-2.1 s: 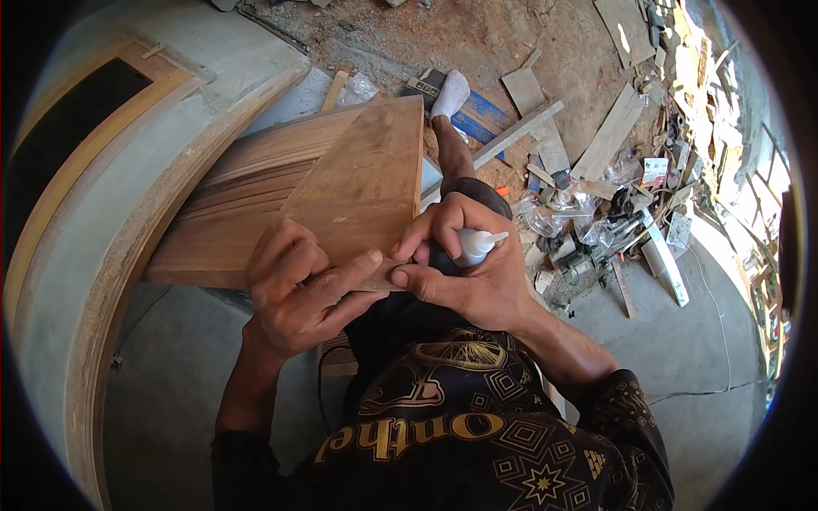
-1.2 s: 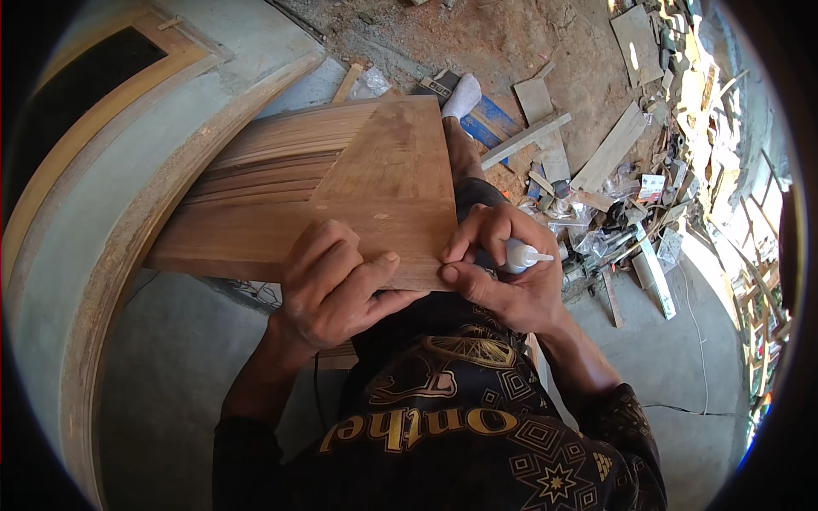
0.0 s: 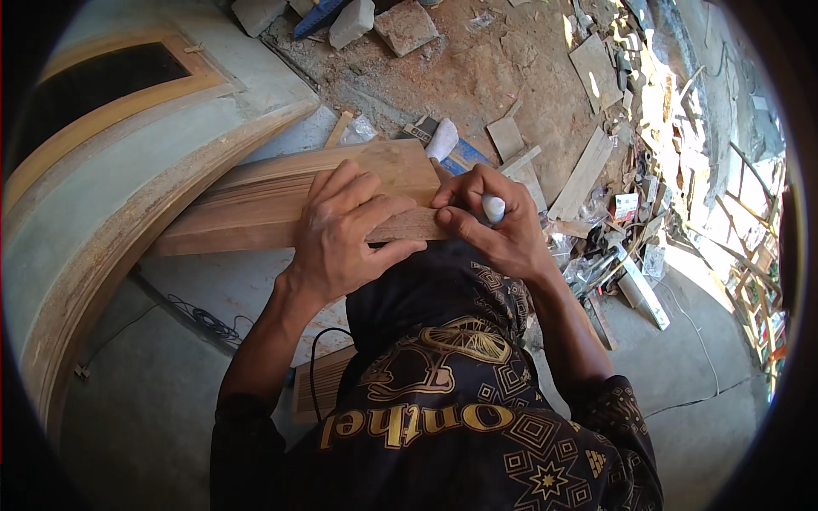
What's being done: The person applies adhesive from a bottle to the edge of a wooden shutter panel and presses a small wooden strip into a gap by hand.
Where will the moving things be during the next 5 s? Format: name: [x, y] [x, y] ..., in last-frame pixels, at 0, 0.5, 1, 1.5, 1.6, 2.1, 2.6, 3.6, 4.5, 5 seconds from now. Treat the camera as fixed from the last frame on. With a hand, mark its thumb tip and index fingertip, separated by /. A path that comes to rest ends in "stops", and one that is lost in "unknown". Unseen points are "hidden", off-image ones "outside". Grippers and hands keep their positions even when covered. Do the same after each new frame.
wooden shutter panel: [297, 198] [295, 205] [290, 211] [284, 213] stops
small white glue bottle: [493, 208] [492, 200] [498, 201] [503, 200] [501, 199] [511, 226] [503, 216] [508, 222] [508, 222] [525, 212]
left hand: [411, 248]/[406, 207] [415, 247]/[410, 209] [419, 243]/[417, 200] [421, 245]/[420, 202] [423, 244]/[422, 202] [426, 244]/[426, 200] stops
right hand: [449, 213]/[480, 212] [446, 212]/[480, 206] [447, 208]/[485, 209] [451, 205]/[482, 205] [452, 201]/[485, 200] [501, 249]/[503, 210] [498, 228]/[503, 204] [502, 232]/[509, 206] [501, 232]/[508, 211] [520, 227]/[524, 200]

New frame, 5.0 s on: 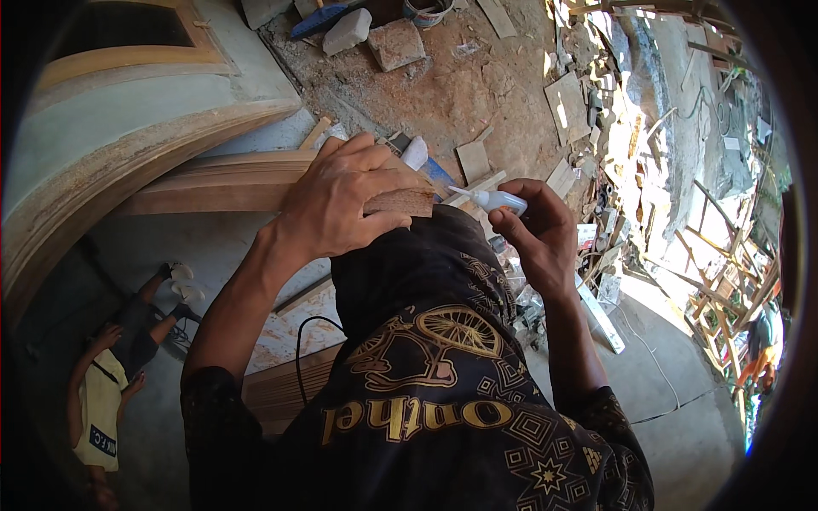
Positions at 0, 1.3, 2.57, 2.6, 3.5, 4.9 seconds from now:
small white glue bottle: [500, 202] [476, 200] [498, 200] [502, 200] [499, 197] [459, 188]
left hand: [406, 224]/[413, 182] [406, 223]/[410, 180] [404, 225]/[411, 182] [404, 225]/[411, 182] [399, 225]/[409, 180] [377, 222]/[395, 181]
right hand: [495, 213]/[498, 193] [470, 209]/[475, 192] [491, 206]/[493, 192] [495, 204]/[496, 191] [505, 200]/[492, 193] [469, 189]/[452, 184]

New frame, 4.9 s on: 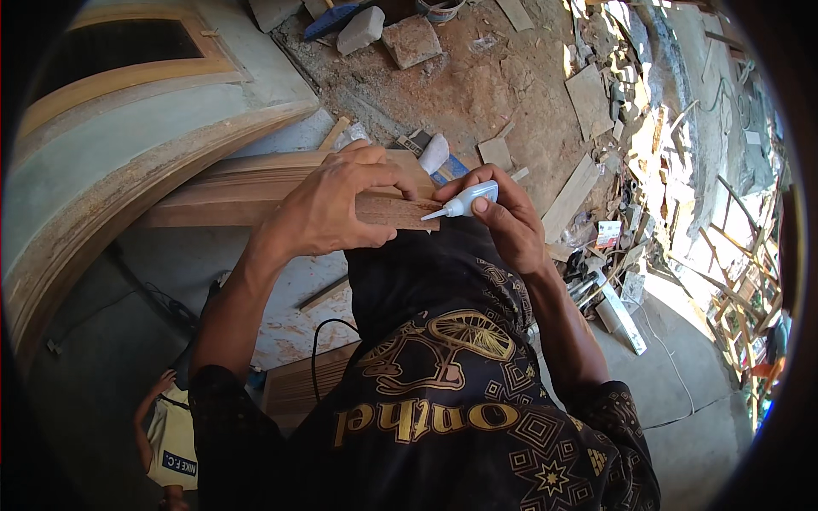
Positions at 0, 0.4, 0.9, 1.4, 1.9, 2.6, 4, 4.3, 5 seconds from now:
wooden shutter panel: [281, 190] [283, 191] [278, 188] [276, 188] [275, 188] [273, 188] [280, 186] [292, 177] [381, 169]
small white glue bottle: [469, 199] [473, 202] [520, 213] [480, 210] [482, 210] [482, 212] [508, 221] [511, 226] [477, 223]
left hand: [387, 234]/[404, 193] [388, 231]/[399, 193] [391, 232]/[419, 196] [389, 229]/[422, 199] [389, 229]/[424, 199] [391, 228]/[424, 197] [390, 232]/[421, 197] [387, 237]/[417, 197] [373, 232]/[402, 201]
right hand: [478, 201]/[462, 194] [485, 200]/[466, 198] [519, 218]/[514, 203] [473, 217]/[481, 202] [474, 216]/[484, 201] [472, 218]/[482, 203] [501, 229]/[504, 212] [504, 232]/[507, 218] [473, 226]/[472, 216]

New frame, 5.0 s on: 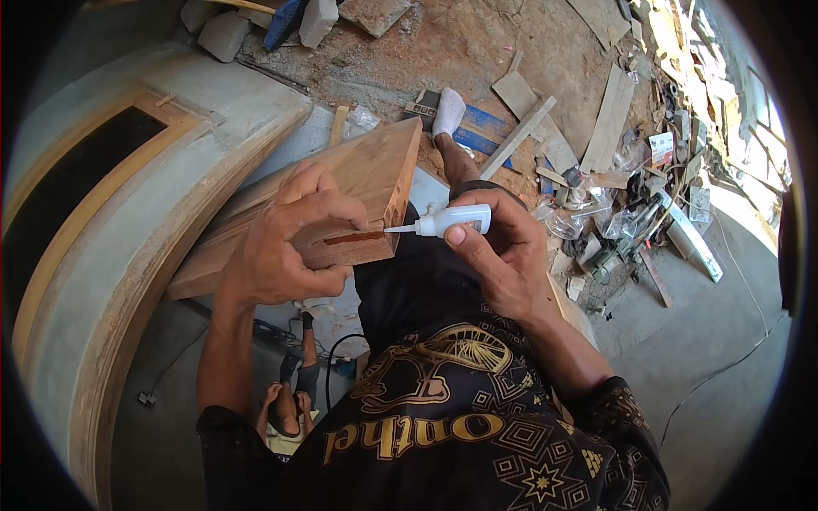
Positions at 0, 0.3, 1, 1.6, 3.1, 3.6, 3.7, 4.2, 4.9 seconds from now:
wooden shutter panel: [320, 198] [326, 198] [328, 192] [305, 184] [278, 192] [277, 194] [278, 194] [283, 191] [281, 188]
small white glue bottle: [458, 221] [457, 224] [483, 206] [484, 190] [499, 165] [502, 171] [500, 171] [501, 176] [601, 132]
left hand: [337, 268]/[354, 226] [336, 269]/[353, 226] [335, 270]/[353, 228] [339, 273]/[359, 237] [351, 270]/[368, 237] stops
right hand: [451, 230]/[451, 212] [447, 232]/[450, 212] [479, 214]/[476, 200] [479, 197]/[475, 181] [497, 167]/[493, 160] [501, 174]/[496, 166] [502, 173]/[494, 168] [499, 177]/[495, 169] [619, 140]/[600, 119]

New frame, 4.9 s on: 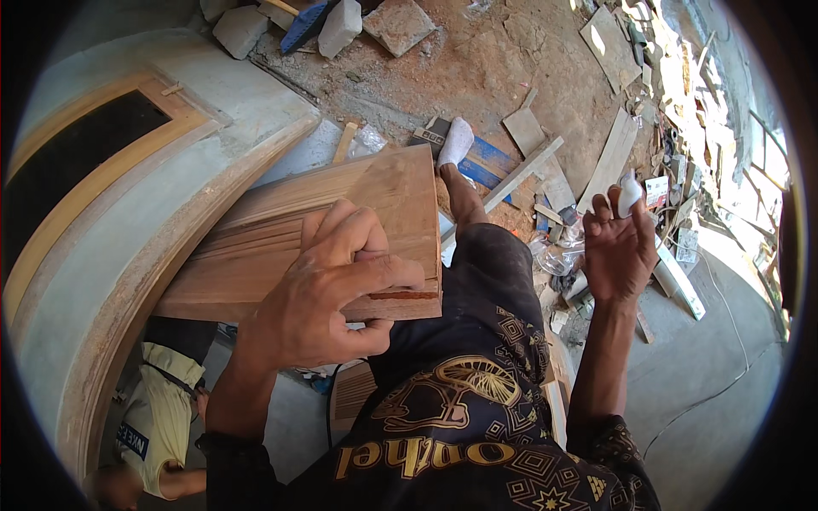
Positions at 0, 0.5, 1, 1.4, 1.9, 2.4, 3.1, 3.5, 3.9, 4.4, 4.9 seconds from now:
wooden shutter panel: [313, 224] [309, 224] [302, 226] [304, 225] [341, 217] [333, 223] [329, 228] [328, 230] [327, 229] [322, 234] [320, 236]
small white glue bottle: [629, 197] [657, 197] [649, 198] [650, 195] [640, 191] [626, 193] [628, 188] stops
right hand: [644, 207]/[628, 184] [667, 211]/[655, 189] [659, 209]/[646, 186] [659, 206]/[646, 185] [653, 203]/[641, 180] [641, 204]/[626, 181] [643, 198]/[627, 175] stops

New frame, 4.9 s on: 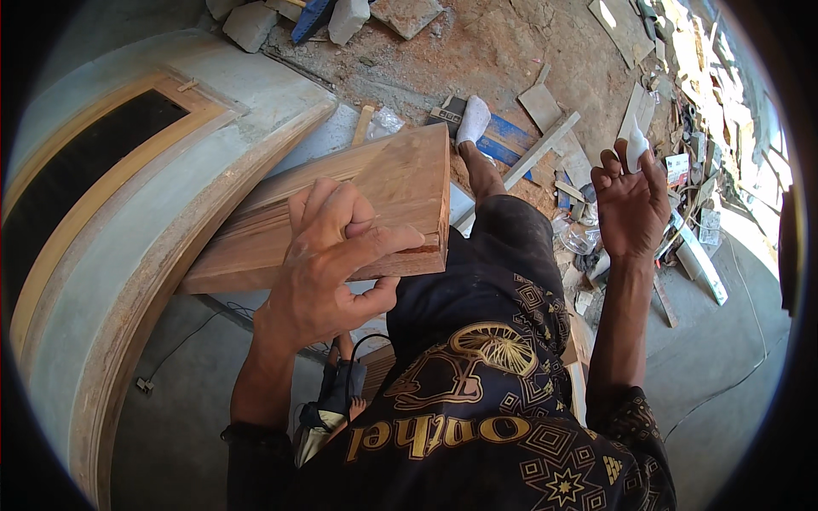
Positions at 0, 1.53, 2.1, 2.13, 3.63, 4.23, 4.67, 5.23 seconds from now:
wooden shutter panel: [330, 201] [330, 205] [329, 205] [329, 205] [324, 199] [345, 198] [354, 209] [355, 223]
small white glue bottle: [636, 149] [633, 153] [634, 150] [634, 151] [639, 158] [641, 173] [614, 255] [533, 258]
right hand: [652, 158]/[633, 134] [649, 163]/[629, 137] [649, 160]/[631, 137] [650, 160]/[631, 137] [653, 167]/[639, 143] [655, 185]/[641, 162] [621, 266]/[619, 245] [540, 267]/[542, 252]

